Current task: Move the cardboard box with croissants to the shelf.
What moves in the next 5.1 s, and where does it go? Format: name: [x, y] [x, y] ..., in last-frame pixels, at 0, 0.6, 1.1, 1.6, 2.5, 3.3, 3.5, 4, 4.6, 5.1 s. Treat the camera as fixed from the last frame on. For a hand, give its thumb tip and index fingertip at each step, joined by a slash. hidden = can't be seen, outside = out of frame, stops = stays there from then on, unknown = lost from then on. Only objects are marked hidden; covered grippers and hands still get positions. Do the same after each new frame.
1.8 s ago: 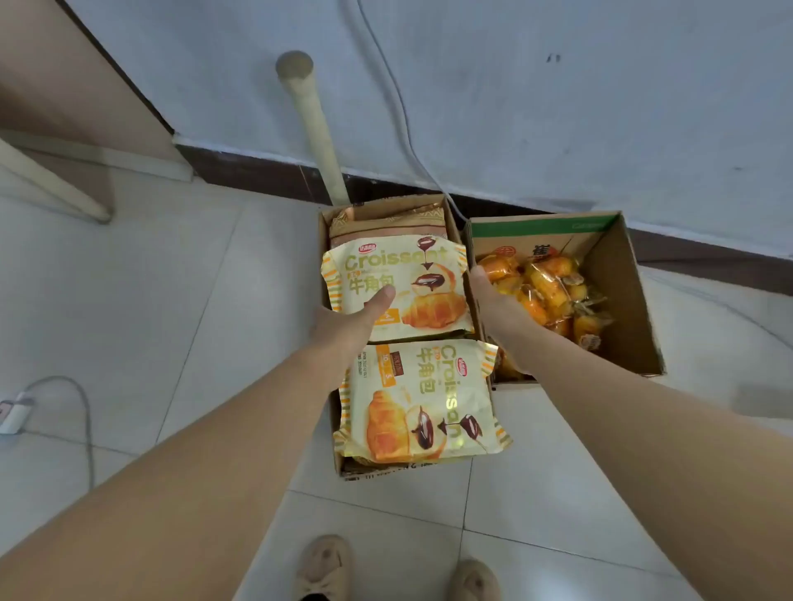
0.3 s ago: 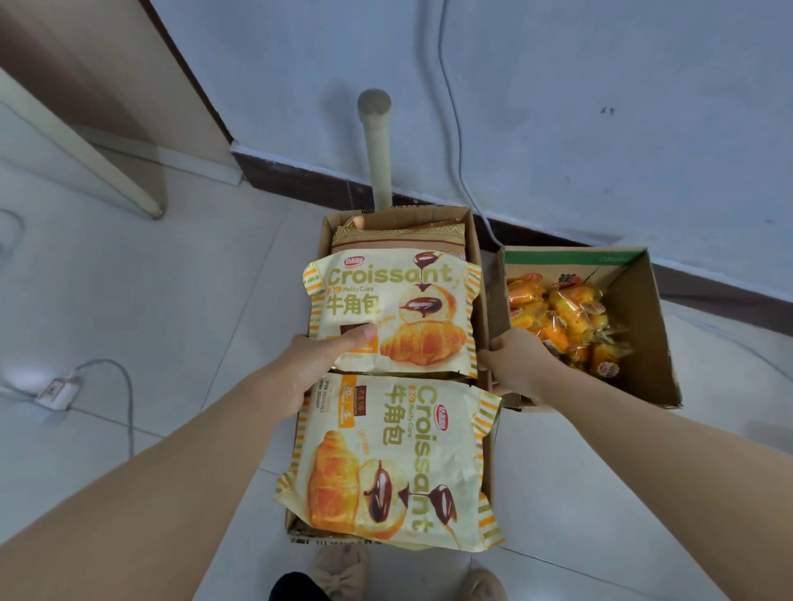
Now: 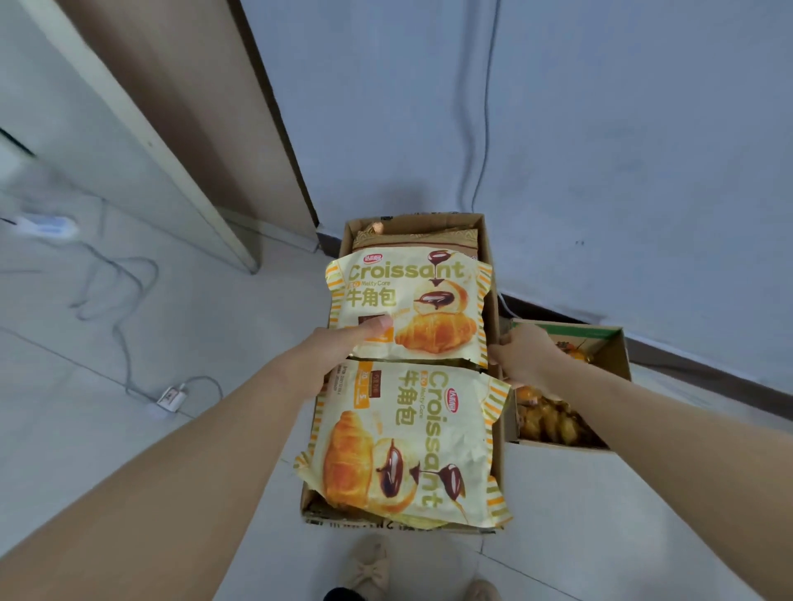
long brown cardboard box: [406, 369] [246, 310] outside outside hidden hidden hidden hidden hidden hidden
pale yellow croissant bag: [405, 440] outside hidden hidden hidden hidden hidden hidden hidden hidden

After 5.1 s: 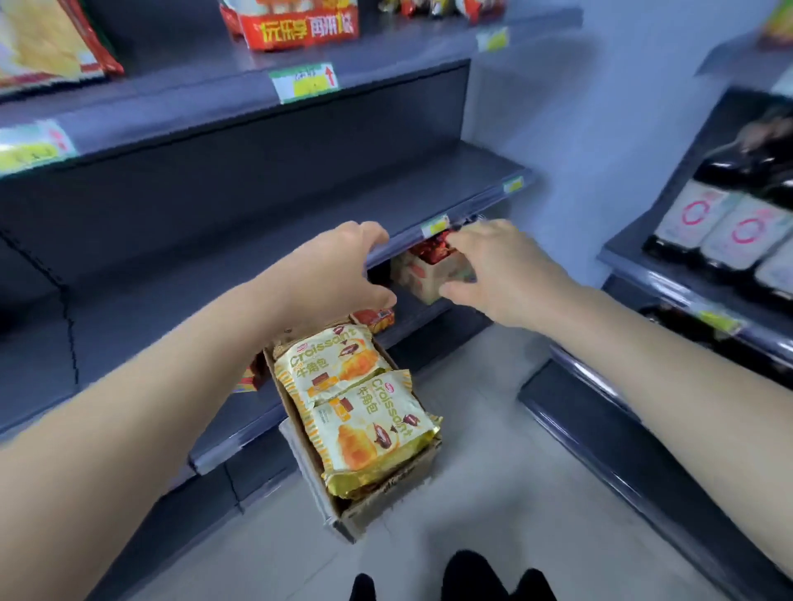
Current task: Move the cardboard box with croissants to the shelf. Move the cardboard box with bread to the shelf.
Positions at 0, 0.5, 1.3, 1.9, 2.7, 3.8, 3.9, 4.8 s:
left hand: [396, 294]/[390, 239] outside unknown
right hand: [434, 283]/[453, 254] outside unknown

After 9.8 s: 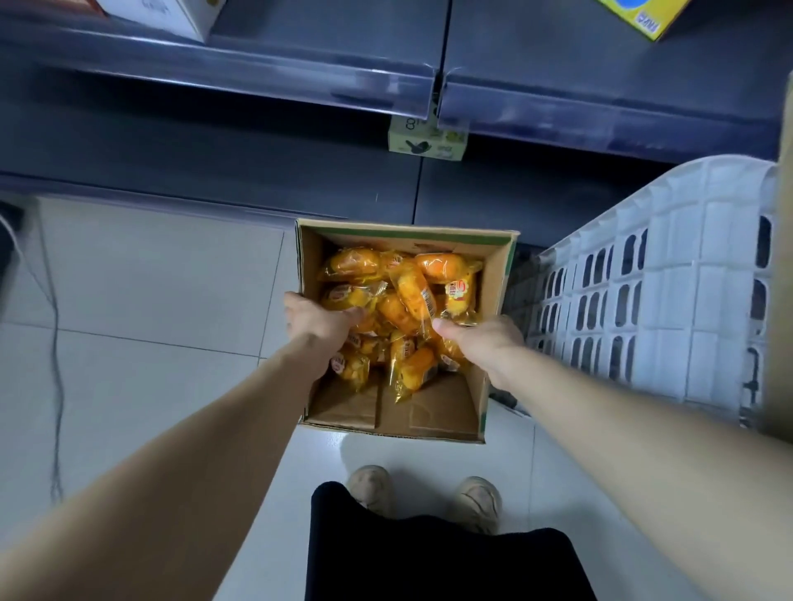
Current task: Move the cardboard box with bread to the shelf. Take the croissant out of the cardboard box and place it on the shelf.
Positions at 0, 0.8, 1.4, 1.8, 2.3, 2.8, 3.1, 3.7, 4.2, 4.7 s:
green-striped cardboard box of wrapped bread: [401, 330] [407, 322] [451, 361] stops
left hand: [361, 305]/[305, 294] [382, 298]/[340, 291] outside unknown
right hand: [433, 315]/[477, 324] [436, 317]/[466, 326] outside unknown

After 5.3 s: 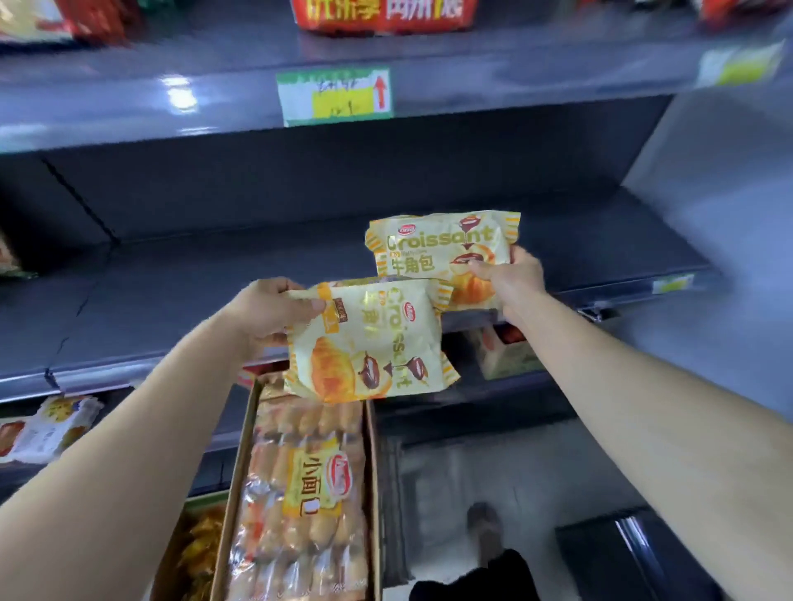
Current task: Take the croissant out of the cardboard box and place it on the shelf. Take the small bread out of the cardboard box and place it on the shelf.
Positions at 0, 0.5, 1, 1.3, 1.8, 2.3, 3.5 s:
pale yellow croissant bag: [442, 257] [678, 168] [748, 162] [701, 171] [623, 187] [641, 182] hidden
pale yellow croissant bag: [368, 340] [538, 202] [616, 182] [614, 170] [634, 143] [637, 138] hidden
gold-edged pack of small bread rolls: [310, 483] hidden hidden hidden hidden hidden [286, 514]
left hand: [327, 305]/[316, 302] [518, 168]/[494, 173] [592, 146]/[577, 157] [610, 144]/[594, 141] [593, 152]/[593, 161] [594, 167]/[579, 170] [272, 492]/[261, 498]
right hand: [465, 261]/[480, 249] [697, 160]/[713, 162] [759, 171]/[782, 163] [727, 176]/[741, 165] [657, 184]/[669, 182] [657, 185]/[672, 194] [335, 447]/[343, 437]

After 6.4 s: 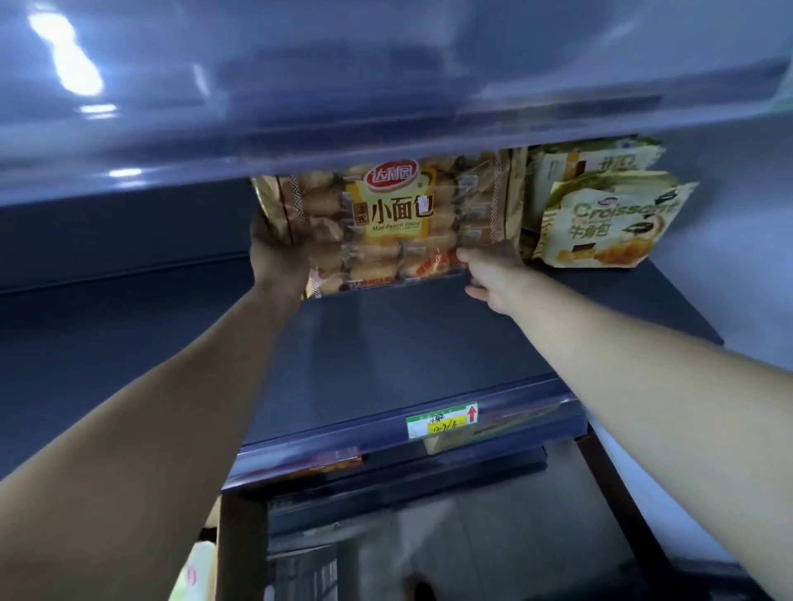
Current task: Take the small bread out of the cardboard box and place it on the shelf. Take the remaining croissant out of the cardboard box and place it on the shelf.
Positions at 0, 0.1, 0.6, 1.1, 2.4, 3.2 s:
gold-edged pack of small bread rolls: [390, 217] [392, 217] [393, 208] [419, 186] stops
pale yellow croissant bag: [196, 575] [196, 575] [196, 575] [196, 575] [178, 584] [211, 544]
left hand: [318, 233]/[293, 214] [322, 236]/[275, 222] [342, 262]/[298, 244] [239, 396]/[194, 350] outside outside
right hand: [455, 247]/[475, 243] [451, 249]/[469, 247] [420, 262]/[448, 255] [304, 382]/[362, 315] outside outside

